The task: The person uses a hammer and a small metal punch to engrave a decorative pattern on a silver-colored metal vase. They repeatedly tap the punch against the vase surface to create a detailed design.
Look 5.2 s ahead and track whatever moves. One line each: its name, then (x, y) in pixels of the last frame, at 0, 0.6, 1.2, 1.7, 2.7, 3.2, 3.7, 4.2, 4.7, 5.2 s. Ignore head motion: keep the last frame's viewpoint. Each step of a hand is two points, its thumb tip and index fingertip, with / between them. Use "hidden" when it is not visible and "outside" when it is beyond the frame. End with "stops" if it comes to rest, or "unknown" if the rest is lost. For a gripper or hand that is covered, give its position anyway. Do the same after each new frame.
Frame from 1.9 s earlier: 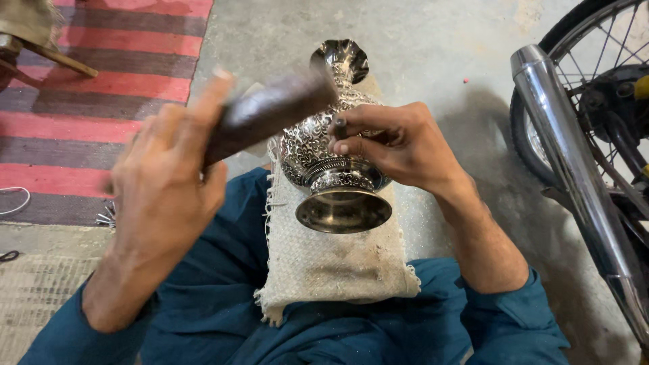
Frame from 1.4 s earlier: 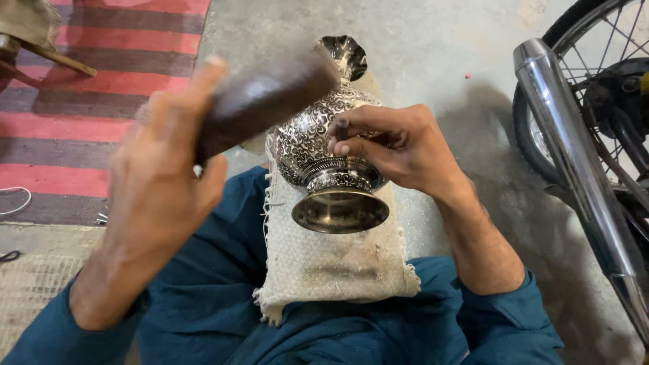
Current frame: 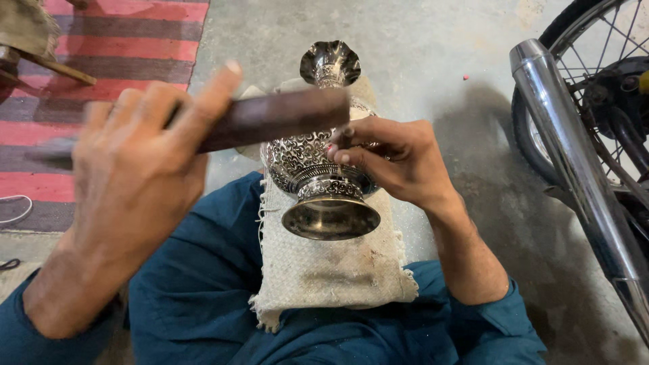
dark wooden hammer stick: (198, 129) (211, 132) (197, 117) (237, 118) (265, 101) (188, 209) (243, 303) hidden hidden hidden
small metal punch: (341, 141) (343, 144) (346, 148) (343, 155) (351, 147) (432, 158) (367, 223) (393, 232) (488, 237) (470, 155)
engraved silver vase: (324, 150) (324, 150) (324, 150) (324, 150) (324, 150) (324, 150) (328, 145) (330, 145) (337, 143) (326, 141)
left hand: (198, 130)/(238, 83) (196, 121)/(240, 76) (203, 117)/(254, 68) (214, 112)/(270, 68) (227, 96)/(288, 53) (201, 238)/(187, 190) (277, 233)/(260, 184) (351, 199)/(367, 185) (329, 226)/(325, 208) (291, 284)/(299, 249)
right hand: (342, 157)/(334, 138) (345, 161)/(339, 140) (348, 161)/(344, 143) (348, 163)/(346, 146) (350, 163)/(350, 146) (434, 157)/(430, 150) (374, 209)/(363, 208) (375, 210)/(378, 212) (471, 203)/(471, 209) (467, 166)/(464, 146)

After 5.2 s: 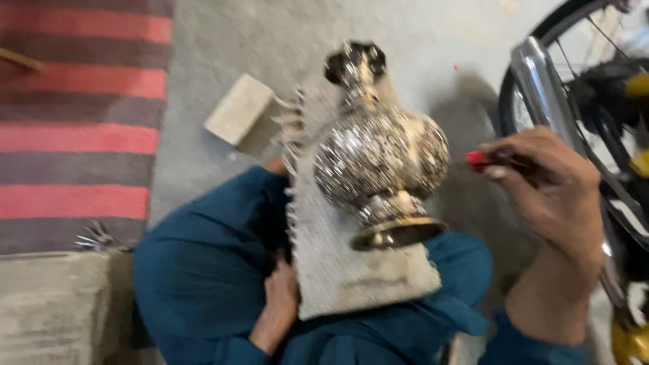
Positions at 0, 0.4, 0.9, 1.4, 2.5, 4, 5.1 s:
dark wooden hammer stick: hidden (269, 239) (260, 244) (276, 234) (251, 217) (230, 216) (254, 195)
small metal punch: (495, 160) (380, 161) (326, 165) (327, 164) (326, 167) (327, 166) (329, 157)
left hand: (293, 278)/(298, 244) (275, 254)/(256, 222) (285, 262)/(267, 244) (298, 247)/(268, 222) (271, 225)/(232, 183) (264, 220)/(226, 178) (253, 214)/(226, 170)
right hand: (491, 171)/(490, 152) (393, 178)/(374, 151) (335, 182)/(316, 161) (343, 179)/(321, 160) (339, 182)/(323, 166) (339, 177)/(322, 164) (339, 175)/(322, 160)

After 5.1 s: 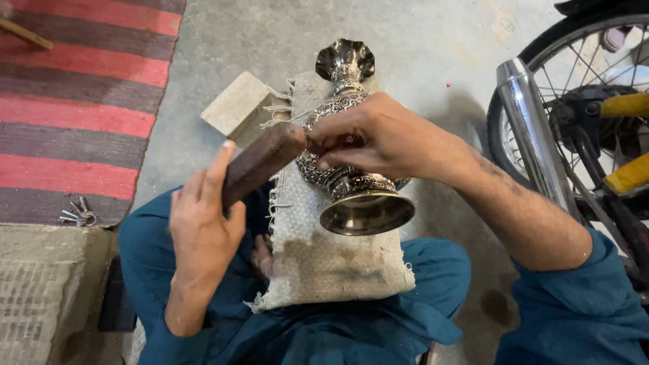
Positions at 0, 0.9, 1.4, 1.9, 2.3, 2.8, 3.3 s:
dark wooden hammer stick: (239, 180) (233, 178) (232, 171) (230, 165) (218, 163) (236, 159) (230, 156)
small metal punch: (313, 145) (314, 145) (319, 141) (326, 139) (329, 142) (336, 142) (339, 138)
left hand: (237, 201)/(213, 152) (230, 197)/(219, 139) (225, 193)/(209, 135) (224, 187)/(212, 127) (223, 184)/(218, 125) (224, 183)/(220, 116) (222, 179)/(217, 111)
right hand: (322, 163)/(306, 148) (326, 162)/(312, 149) (330, 162)/(315, 143) (334, 161)/(320, 141) (336, 162)/(325, 139) (340, 162)/(328, 141) (344, 158)/(334, 138)

